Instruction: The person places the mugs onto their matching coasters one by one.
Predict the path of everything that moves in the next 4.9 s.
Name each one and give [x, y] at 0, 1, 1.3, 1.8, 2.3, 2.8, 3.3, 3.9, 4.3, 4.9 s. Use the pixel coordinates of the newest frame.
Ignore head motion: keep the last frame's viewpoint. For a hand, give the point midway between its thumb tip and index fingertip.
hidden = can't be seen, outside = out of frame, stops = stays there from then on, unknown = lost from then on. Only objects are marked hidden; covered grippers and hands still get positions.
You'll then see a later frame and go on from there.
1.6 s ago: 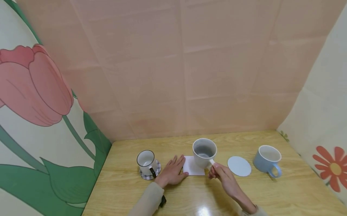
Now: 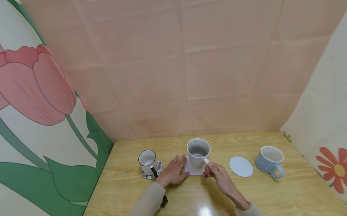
right hand: [215, 169] [212, 169] [210, 170] [209, 171] [208, 171] [209, 173] [208, 172] [213, 170] [217, 170] [230, 165]

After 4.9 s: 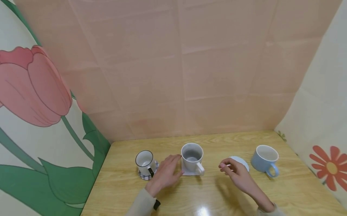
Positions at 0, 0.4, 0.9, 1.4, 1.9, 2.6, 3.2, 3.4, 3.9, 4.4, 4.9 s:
left hand: [189, 163] [189, 160] [194, 157] [205, 155] [212, 155] [224, 158] [236, 161] [238, 162] [243, 163] stops
right hand: [226, 165] [232, 164] [243, 161] [252, 160] [263, 160] [277, 159] [283, 162] [284, 164] [284, 168] [281, 170] [279, 171]

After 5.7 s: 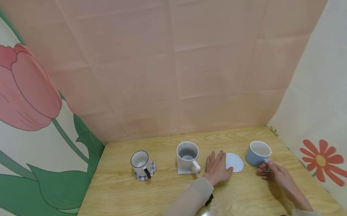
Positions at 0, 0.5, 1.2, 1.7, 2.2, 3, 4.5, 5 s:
light blue mug: [258, 155] [258, 155] [258, 155] [258, 154] [261, 154] [262, 150] [255, 150] [252, 150]

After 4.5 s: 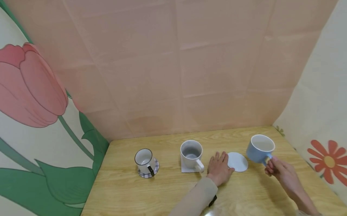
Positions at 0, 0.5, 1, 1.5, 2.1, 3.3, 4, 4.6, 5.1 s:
light blue mug: [260, 149] [257, 150] [254, 151] [251, 150] [249, 150] [244, 152] [241, 154] stops
right hand: [277, 164] [275, 165] [271, 165] [267, 165] [264, 165] [258, 166] [255, 167] stops

